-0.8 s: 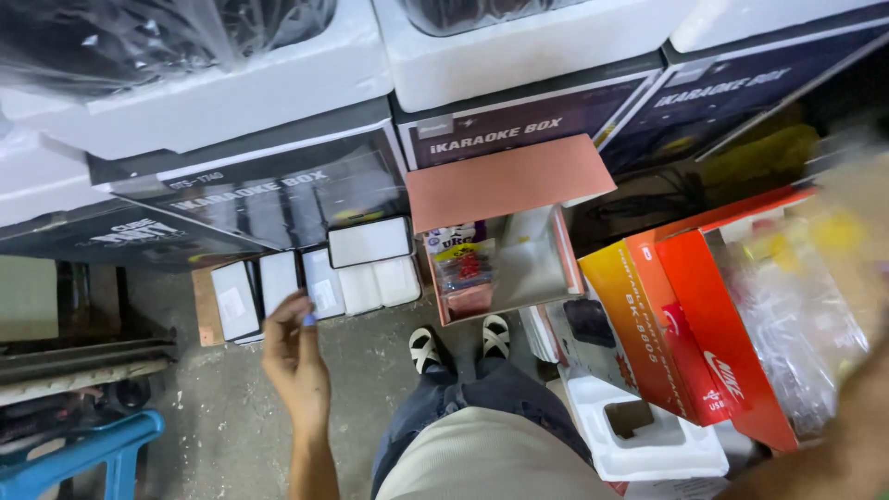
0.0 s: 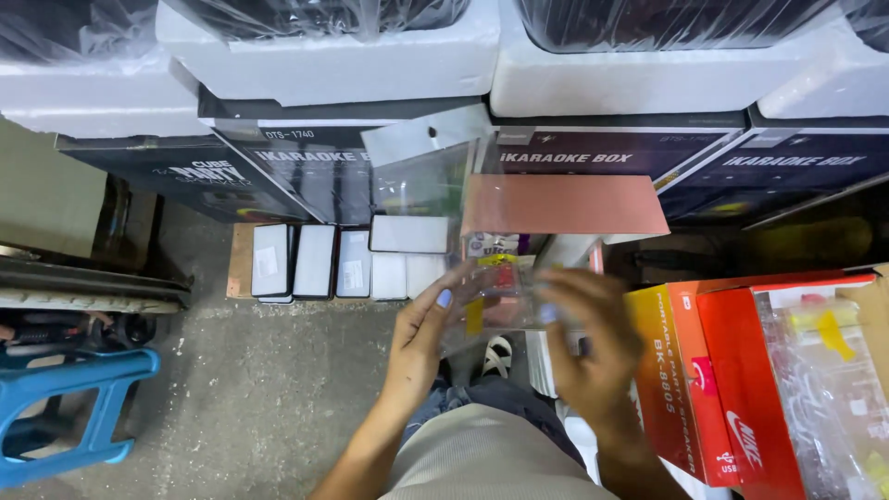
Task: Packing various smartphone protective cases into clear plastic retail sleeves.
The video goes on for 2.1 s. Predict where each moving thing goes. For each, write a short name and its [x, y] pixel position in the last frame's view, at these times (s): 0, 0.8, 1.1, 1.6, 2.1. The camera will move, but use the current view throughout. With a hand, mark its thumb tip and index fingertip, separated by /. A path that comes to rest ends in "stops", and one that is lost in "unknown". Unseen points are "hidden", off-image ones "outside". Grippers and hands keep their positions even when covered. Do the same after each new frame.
clear plastic retail sleeve: [451, 229] [464, 263] [463, 260] [459, 258] [450, 265]
left hand: [449, 298]/[477, 272] [442, 287]/[467, 252] [444, 286]/[463, 254] [470, 296]/[470, 286] [447, 273]/[443, 283]
right hand: [557, 305]/[555, 281] [499, 320]/[507, 284] [506, 317]/[512, 291] [508, 307]/[509, 298] [490, 317]/[491, 306]

